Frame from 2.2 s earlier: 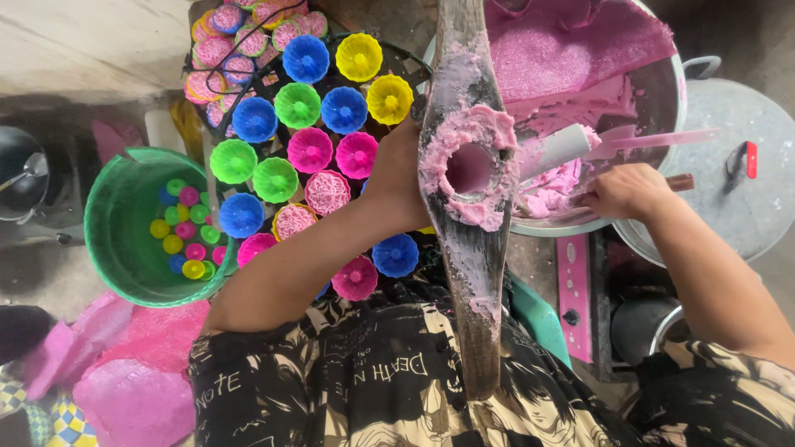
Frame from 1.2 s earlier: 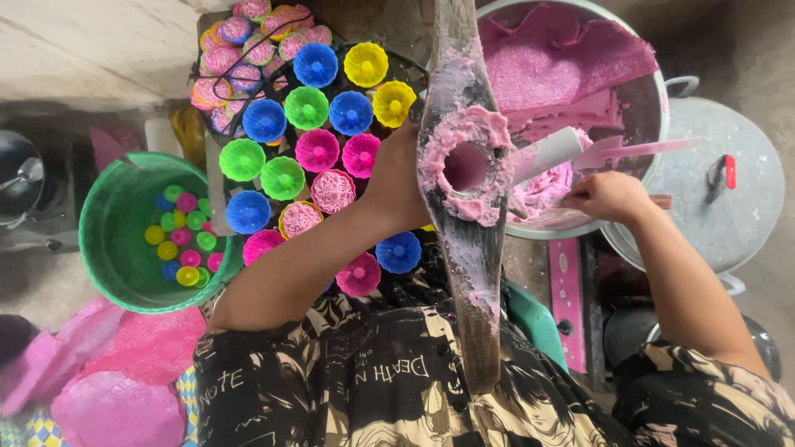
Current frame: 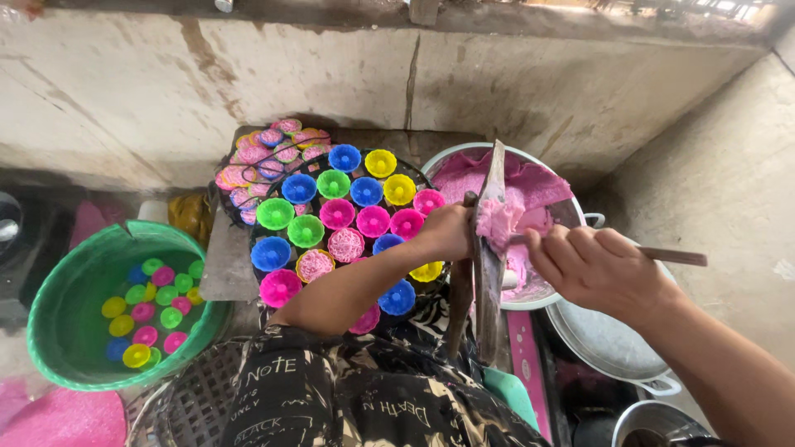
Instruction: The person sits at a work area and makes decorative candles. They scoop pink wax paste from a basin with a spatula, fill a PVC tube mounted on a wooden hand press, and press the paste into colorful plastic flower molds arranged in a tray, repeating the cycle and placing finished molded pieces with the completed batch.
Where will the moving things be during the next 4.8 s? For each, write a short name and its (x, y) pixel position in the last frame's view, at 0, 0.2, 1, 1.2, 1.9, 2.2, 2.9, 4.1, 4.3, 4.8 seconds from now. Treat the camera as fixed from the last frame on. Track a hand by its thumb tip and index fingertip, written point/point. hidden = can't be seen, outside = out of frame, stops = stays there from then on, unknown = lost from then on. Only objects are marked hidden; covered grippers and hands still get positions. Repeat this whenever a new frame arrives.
wooden press handle with metal tube: (492, 230) (485, 214) (477, 202) (508, 228) (484, 202) (511, 225) (454, 190) (340, 266) (343, 268) (320, 268)
wooden plunger handle with white PVC tube: (462, 276) (466, 272) (482, 275) (523, 285) (488, 273) (493, 289) (470, 271) (382, 234) (362, 245) (381, 225)
long wooden spatula: (596, 248) (623, 225) (643, 223) (550, 230) (556, 268) (561, 229) (579, 241) hidden hidden hidden
left hand: (484, 237)/(478, 223) (481, 233)/(472, 219) (480, 217)/(477, 202) (506, 230)/(504, 211) (487, 217)/(481, 210) (502, 228)/(496, 222) (466, 206)/(470, 185) (325, 284)/(319, 270) (340, 285)/(329, 275) (268, 265)/(285, 174)
right hand: (550, 239)/(532, 220) (635, 236)/(647, 214) (664, 242)/(683, 227) (566, 254)/(561, 247) (569, 280)/(582, 267) (567, 247)/(583, 239) (594, 259)/(600, 256) (391, 306)/(383, 234) (370, 311)/(358, 237) (429, 278)/(376, 285)

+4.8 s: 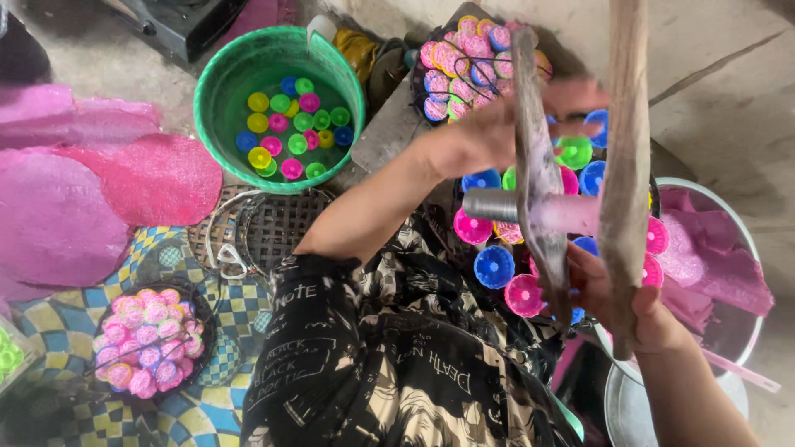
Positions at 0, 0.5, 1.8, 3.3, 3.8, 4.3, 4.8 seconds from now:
wooden press handle with metal tube: (539, 205) (539, 225) (521, 210) (351, 158) (384, 158) (536, 164) (517, 158)
wooden plunger handle with white PVC tube: (624, 205) (606, 216) (560, 213) (390, 147) (423, 162) (578, 159) (550, 155)
left hand: (523, 175)/(593, 88) (506, 15)/(585, 19) (474, 30)/(531, 47) (405, 197)/(390, 121) (420, 206)/(427, 147) (518, 93)/(549, 56) outside
right hand: (660, 298)/(546, 248) (655, 281)/(559, 274) (593, 279)/(569, 276) (512, 209)/(515, 202) (486, 226)/(488, 215) (624, 230)/(547, 229) (616, 204)/(583, 220)

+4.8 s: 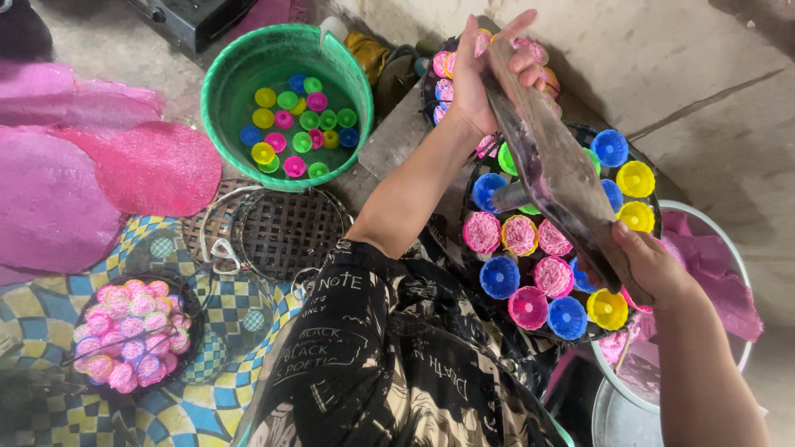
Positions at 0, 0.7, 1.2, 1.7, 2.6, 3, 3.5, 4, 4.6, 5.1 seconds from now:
wooden press handle with metal tube: (528, 174) (524, 178) (518, 174) (617, 169) (662, 291) (699, 234) (653, 208) (658, 231) (638, 259) (626, 273)
wooden plunger handle with white PVC tube: (562, 174) (549, 178) (537, 175) (653, 167) outside (787, 361) (709, 304) (721, 311) (705, 330) (649, 337)
long wooden spatula: hidden hidden hidden hidden (640, 353) (640, 353) (593, 350) (660, 390) (611, 383) (689, 400)
left hand: (468, 13)/(539, 10) (462, 21)/(513, 36) (459, 15)/(510, 35) (610, 180)/(606, 155) (629, 288)/(628, 276) (713, 295)/(730, 272) (668, 263)/(682, 245) (671, 287)/(689, 266) (656, 312)/(686, 288) (622, 310)/(652, 281)
right hand: (622, 226)/(588, 239) (597, 231)/(582, 251) (580, 232)/(570, 238) (658, 251)/(611, 265) outside (793, 436)/outside (604, 353)/(603, 348) (634, 386)/(632, 386) (585, 367)/(586, 368) (707, 425)/(708, 418)

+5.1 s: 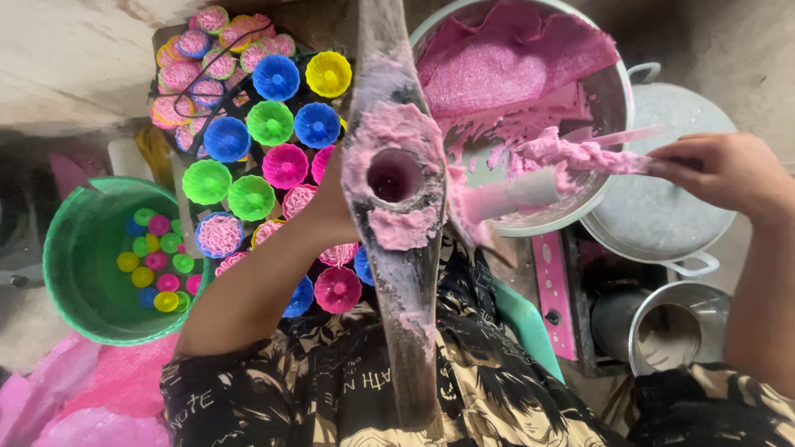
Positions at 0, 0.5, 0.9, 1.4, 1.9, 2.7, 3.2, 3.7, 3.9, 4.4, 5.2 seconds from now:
wooden press handle with metal tube: (394, 176) (507, 160) (526, 147) (528, 127) (526, 132) (508, 105) (497, 100) (453, 81) (366, 75) (284, 121) (374, 162)
wooden plunger handle with white PVC tube: (466, 209) (490, 212) (491, 205) (495, 189) (497, 197) (496, 180) (491, 188) (480, 184) (453, 191) (406, 254) (424, 122)
long wooden spatula: (627, 163) (656, 147) (704, 204) (703, 145) (693, 197) (611, 161) (594, 150) (587, 163) (616, 148) (510, 163) (522, 184)
left hand: (424, 209)/(423, 158) (497, 169)/(500, 143) (514, 161)/(513, 129) (512, 140)/(509, 114) (505, 141)/(506, 124) (498, 109)/(493, 94) (486, 111)/(478, 103) (464, 107)/(468, 72) (427, 128)/(431, 106) (324, 183)/(336, 160) (343, 133)/(381, 87)
right hand: (656, 172)/(658, 161) (682, 165)/(679, 130) (603, 177)/(572, 151) (726, 162)/(741, 124) (586, 179)/(577, 165) (600, 158)/(625, 150) (586, 153)/(609, 142) (600, 170)/(611, 151) (615, 158)/(625, 151) (524, 172)/(537, 152) (529, 205)/(534, 194)

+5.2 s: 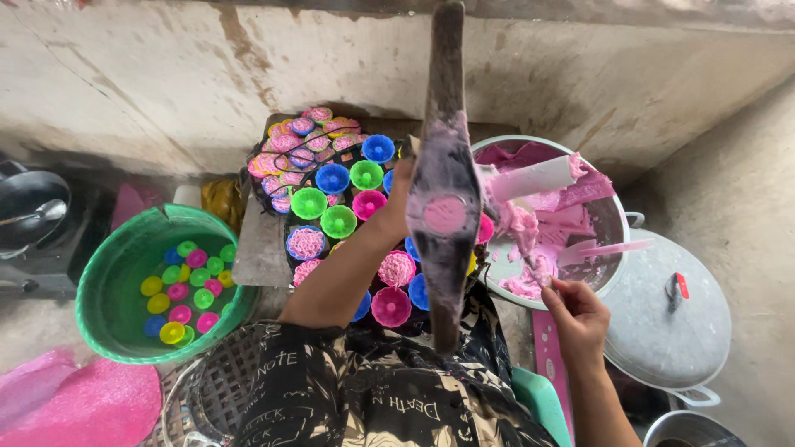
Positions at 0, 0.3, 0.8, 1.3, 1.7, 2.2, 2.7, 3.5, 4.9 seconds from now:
wooden press handle with metal tube: (445, 214) (438, 220) (262, 187) (318, 240) (346, 227) (362, 196) (391, 228) (365, 230) (396, 205)
wooden plunger handle with white PVC tube: (487, 192) (472, 176) (412, 235) (409, 184) (383, 186) (396, 169) (474, 164) (396, 196) (425, 175)
long wooden spatula: (540, 273) (563, 270) hidden hidden hidden hidden hidden hidden hidden
left hand: (434, 186)/(458, 168) (395, 168)/(449, 164) (333, 197)/(323, 149) (325, 263)/(322, 217) (341, 246)/(327, 227) (359, 211)/(358, 166) (285, 130)/(315, 65) (220, 140)/(253, 131) (275, 100)/(314, 99)
right hand: (545, 292)/(549, 284) (577, 291)/(583, 279) (519, 243)/(455, 239) (418, 227)/(402, 151) (395, 264)/(381, 187) (428, 252)/(392, 208) (521, 229)/(443, 244) (477, 240)/(451, 226) (490, 206)/(466, 223)

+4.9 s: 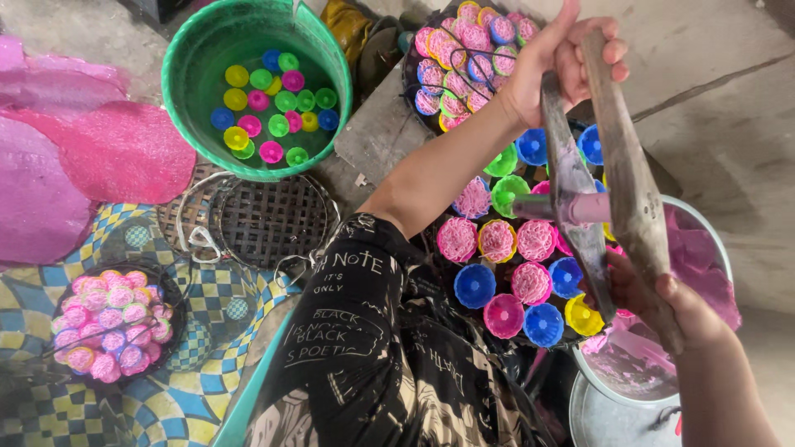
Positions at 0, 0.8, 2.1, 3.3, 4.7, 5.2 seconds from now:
wooden press handle with metal tube: (573, 205) (555, 209) (574, 204) (572, 196) (563, 282) (587, 284)
wooden plunger handle with white PVC tube: (636, 205) (596, 210) (610, 204) (600, 197) outside hidden
left hand: (566, 1)/(610, 36) (541, 15)/(574, 53) (559, 15)/(609, 43) (557, 12)/(601, 44) (561, 285)/(594, 256) (584, 300)/(646, 264)
right hand: (668, 282)/(600, 257) (616, 285)/(588, 283) (639, 255)/(604, 275) (623, 255)/(606, 258) outside unknown

